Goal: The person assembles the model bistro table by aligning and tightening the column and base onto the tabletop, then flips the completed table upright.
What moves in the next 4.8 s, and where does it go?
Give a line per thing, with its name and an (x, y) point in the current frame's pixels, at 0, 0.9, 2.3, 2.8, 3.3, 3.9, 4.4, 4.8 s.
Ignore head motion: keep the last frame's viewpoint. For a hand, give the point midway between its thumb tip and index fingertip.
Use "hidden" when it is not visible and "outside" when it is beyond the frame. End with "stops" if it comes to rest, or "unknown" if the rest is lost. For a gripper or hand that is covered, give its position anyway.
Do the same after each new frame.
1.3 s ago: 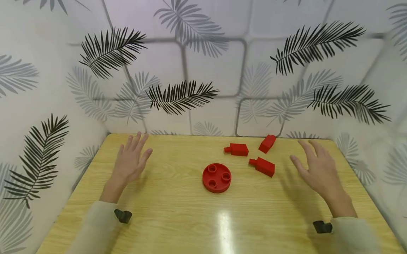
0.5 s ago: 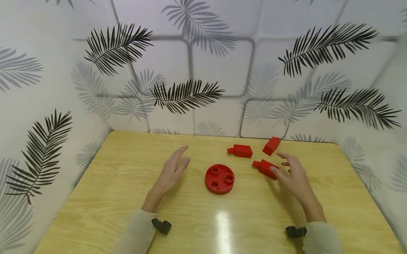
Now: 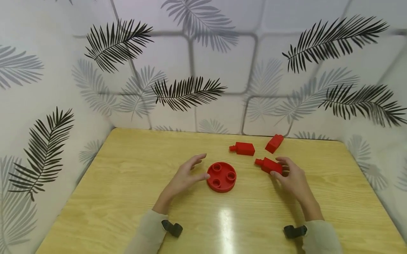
red block leg with threaded tip: (270, 166) (258, 164) (236, 169) (233, 169) (230, 167) (231, 167) (233, 166) (237, 169)
left hand: (209, 162) (216, 172) stops
right hand: (269, 163) (257, 159) (231, 166) (230, 166) (230, 164) (231, 167) (232, 164) (232, 163)

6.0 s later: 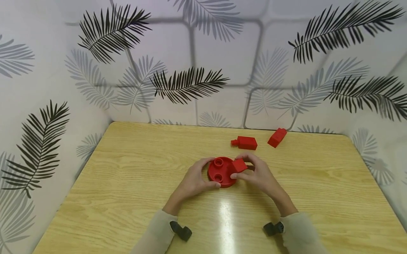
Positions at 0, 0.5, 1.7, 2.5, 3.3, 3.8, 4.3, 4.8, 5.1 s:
right hand: (232, 164) (230, 165) (232, 158) (234, 161) (234, 162) (236, 159) (238, 160) (240, 163) (244, 162)

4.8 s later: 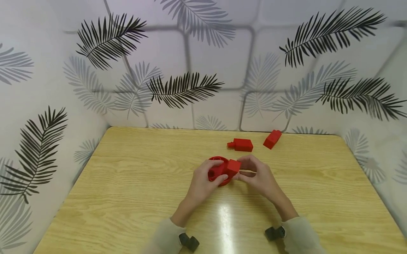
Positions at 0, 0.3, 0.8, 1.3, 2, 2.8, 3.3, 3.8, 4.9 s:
red block leg with threaded tip: (231, 169) (230, 169) (230, 170) (225, 173) (213, 174) (209, 168) stops
red block leg with threaded tip: (272, 139) (272, 139) (272, 139) (272, 140) (273, 143) (281, 146) (274, 152) (258, 157) (235, 166)
left hand: (225, 166) (232, 163) (233, 164) (227, 169) (213, 169) (211, 164) (211, 161) stops
right hand: (235, 165) (239, 164) (264, 140) (270, 133) (268, 137) (274, 142) (268, 149) (256, 151) (234, 161)

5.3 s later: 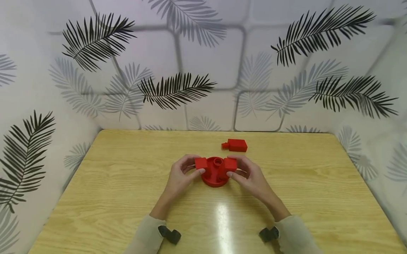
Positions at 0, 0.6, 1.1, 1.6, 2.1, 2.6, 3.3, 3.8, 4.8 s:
red block leg with threaded tip: (228, 167) (227, 172) (221, 174) (219, 174) (219, 171) (224, 169) (228, 172) (225, 177) (211, 179)
left hand: (204, 161) (203, 161) (203, 161) (203, 161) (204, 162) (204, 161) (205, 161) (205, 162) (194, 158)
right hand: (227, 163) (222, 168) (223, 173) (223, 173) (220, 171) (221, 165) (228, 169) (224, 172) (214, 174)

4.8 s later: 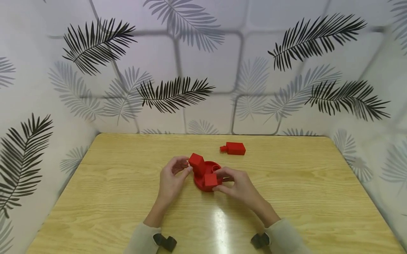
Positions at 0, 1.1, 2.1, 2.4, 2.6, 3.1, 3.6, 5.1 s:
red block leg with threaded tip: (198, 164) (212, 157) stops
red block leg with threaded tip: (211, 181) (209, 180) (204, 178) (204, 178) (204, 177) (201, 173) stops
red block leg with threaded tip: (234, 148) (234, 148) (235, 149) (234, 152) (235, 155) (234, 162) (227, 169) (220, 173)
left hand: (194, 161) (208, 177) (207, 174) (207, 174) (207, 173) (202, 169) stops
right hand: (214, 177) (229, 147) (234, 146) (235, 148) (236, 150) (235, 157) (226, 162) (217, 171)

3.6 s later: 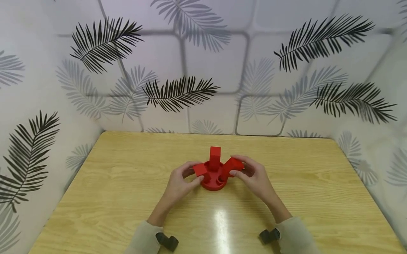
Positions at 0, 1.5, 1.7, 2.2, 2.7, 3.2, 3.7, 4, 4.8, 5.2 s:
red block leg with threaded tip: (231, 169) (223, 173) (223, 172) (222, 170) (222, 170) (225, 169) (226, 171) (226, 172) (223, 175) (220, 176)
right hand: (230, 162) (220, 171) (220, 170) (220, 167) (223, 166) (224, 164) (225, 165) (224, 167) (222, 174) (222, 175)

